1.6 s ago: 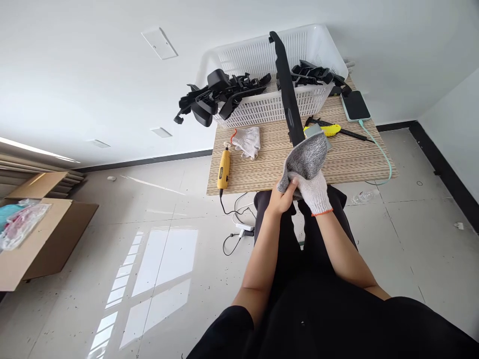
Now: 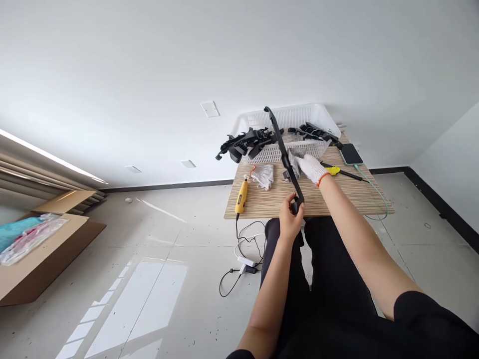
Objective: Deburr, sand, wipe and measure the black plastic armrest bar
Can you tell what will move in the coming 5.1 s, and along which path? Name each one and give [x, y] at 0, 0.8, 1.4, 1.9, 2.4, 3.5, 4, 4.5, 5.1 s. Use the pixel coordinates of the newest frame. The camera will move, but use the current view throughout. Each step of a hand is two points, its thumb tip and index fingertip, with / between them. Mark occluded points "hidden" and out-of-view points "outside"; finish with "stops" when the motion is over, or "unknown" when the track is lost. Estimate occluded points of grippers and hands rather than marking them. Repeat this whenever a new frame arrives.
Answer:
long black plastic bar with hooked tip: [284, 158] [299, 153] [290, 159] stops
gray wiping cloth: [295, 162] [308, 180] stops
black caliper: [347, 174] [347, 174] hidden hidden [344, 172] [303, 147] [303, 148] [305, 148] [318, 145]
left hand: [302, 204]/[295, 193] [307, 210]/[302, 197] [304, 205]/[288, 188] [304, 207]/[290, 188] [306, 206]/[296, 192] stops
right hand: [291, 159]/[295, 160] [296, 184]/[288, 187] [338, 170]/[339, 169] unknown

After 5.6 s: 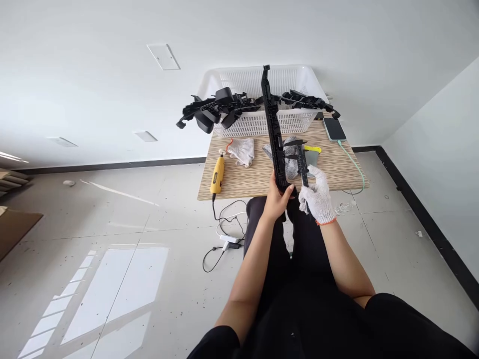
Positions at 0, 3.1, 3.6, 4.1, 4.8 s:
long black plastic bar with hooked tip: [273, 130] [297, 78] hidden hidden hidden
black caliper: [302, 166] [319, 164] stops
left hand: [293, 185]/[277, 167] [283, 181]/[283, 175] [285, 183]/[289, 179] [284, 183]/[288, 180] [287, 186]/[291, 184]
right hand: [301, 189]/[307, 168] [301, 85]/[296, 81] unknown

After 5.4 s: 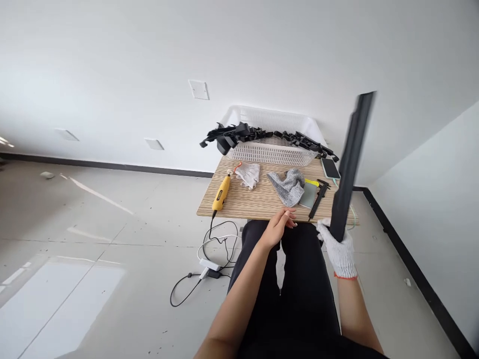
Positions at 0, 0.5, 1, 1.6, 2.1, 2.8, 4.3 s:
black plastic armrest bar with bent end: [351, 165] [283, 208] [282, 201] [280, 201] [288, 197] [292, 197] [292, 200]
black caliper: [319, 197] [319, 197] [319, 197] [327, 196] [332, 168] [332, 152] [322, 151]
left hand: [288, 210]/[295, 211] [306, 247]/[307, 216] [287, 215]/[290, 209] [276, 207]/[288, 209] [281, 213]/[294, 213] [282, 217]/[295, 217] [282, 217]/[296, 219]
right hand: [321, 223]/[322, 222] [313, 250]/[311, 242] [323, 206]/[328, 203] [324, 201]/[326, 205] [344, 184]/[346, 170] [345, 160]/[342, 147] [334, 158]/[336, 149]

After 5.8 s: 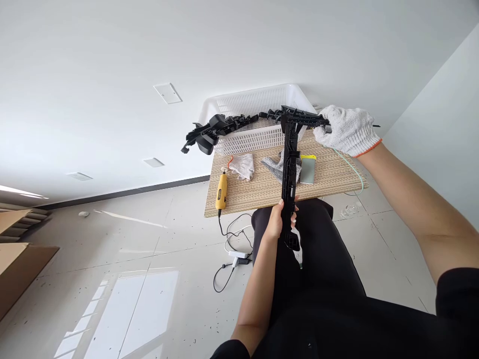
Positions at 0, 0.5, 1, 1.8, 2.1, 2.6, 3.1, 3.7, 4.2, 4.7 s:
black plastic armrest bar with bent end: [289, 179] [289, 180] [289, 180] [289, 178] [288, 179] [288, 179] [289, 180] [284, 171] [277, 160] [285, 158]
black caliper: [307, 120] [307, 120] [307, 120] [306, 132] [305, 135] [305, 138] [308, 115] [278, 146] [298, 125] [300, 135]
right hand: [319, 127]/[324, 116] [320, 125]/[326, 119] [319, 126]/[325, 118] [315, 137]/[318, 114] [319, 139]/[315, 121] [317, 139]/[315, 124] [309, 135]/[312, 122] [285, 149]/[286, 135] [301, 136]/[311, 115] [309, 137]/[315, 112]

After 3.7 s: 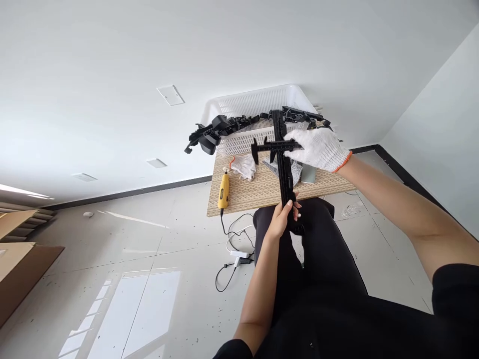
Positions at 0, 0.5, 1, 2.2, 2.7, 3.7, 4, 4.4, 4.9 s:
black plastic armrest bar with bent end: [284, 172] [278, 160] [286, 158] [287, 160] [281, 164] [282, 162] [284, 159] [271, 162] [268, 160]
black caliper: [279, 147] [299, 126] [301, 135] [301, 138] [298, 149] [296, 156] [299, 153] [297, 151] [288, 165]
left hand: [292, 200]/[299, 196] [288, 199]/[293, 198] [291, 200]/[298, 200] [291, 200]/[297, 199] [306, 214]/[299, 201] [303, 209]/[300, 200] [300, 206]/[296, 203] [302, 211]/[290, 190] [294, 203]/[292, 193]
right hand: [286, 150]/[287, 136] [302, 136]/[311, 116] [310, 138]/[315, 113] [305, 144]/[317, 116] [306, 152]/[305, 132] [306, 157]/[307, 149] [304, 159]/[309, 135] [308, 158]/[307, 140] [297, 167]/[303, 161]

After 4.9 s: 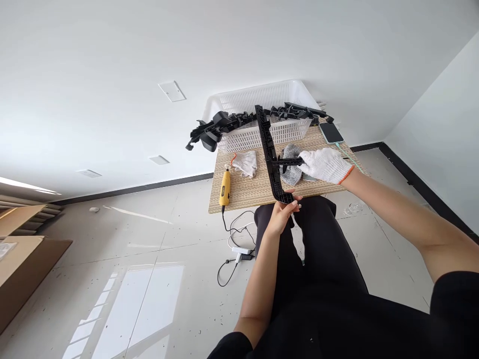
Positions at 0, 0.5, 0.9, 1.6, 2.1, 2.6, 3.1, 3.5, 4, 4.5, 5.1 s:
black plastic armrest bar with bent end: [269, 157] [269, 154] [270, 155] [272, 155] [273, 155] [273, 154] [273, 153] [274, 153] [274, 153] [269, 140] [249, 109]
black caliper: [290, 162] [286, 165] [283, 168] [287, 170] [295, 165] [330, 155] [317, 176] stops
yellow utility knife: [309, 153] [309, 153] [309, 153] [309, 153] [309, 153] [309, 153] [309, 153] [308, 151] [303, 152] [303, 151] [296, 151]
gray-green sandpaper sheet: [310, 170] [310, 170] [310, 170] [310, 170] [310, 170] [310, 170] [306, 172] [320, 156] [335, 139] stops
left hand: [296, 201]/[294, 190] [298, 201]/[295, 188] [297, 200]/[295, 190] [297, 200]/[296, 189] [299, 201]/[297, 189] [299, 201]/[297, 188] [293, 198]/[296, 191] [293, 198]/[297, 190] [287, 193]/[292, 186] [277, 170]/[280, 171] [274, 144]/[270, 143]
right hand: [299, 164]/[305, 159] [292, 169]/[296, 151] [297, 169]/[293, 159] [294, 173]/[294, 156] [303, 167]/[305, 146] [330, 166]/[337, 150] [301, 181]/[302, 164] [310, 154]/[311, 148] [302, 157]/[300, 147] [305, 154]/[303, 153] [297, 156]/[298, 152]

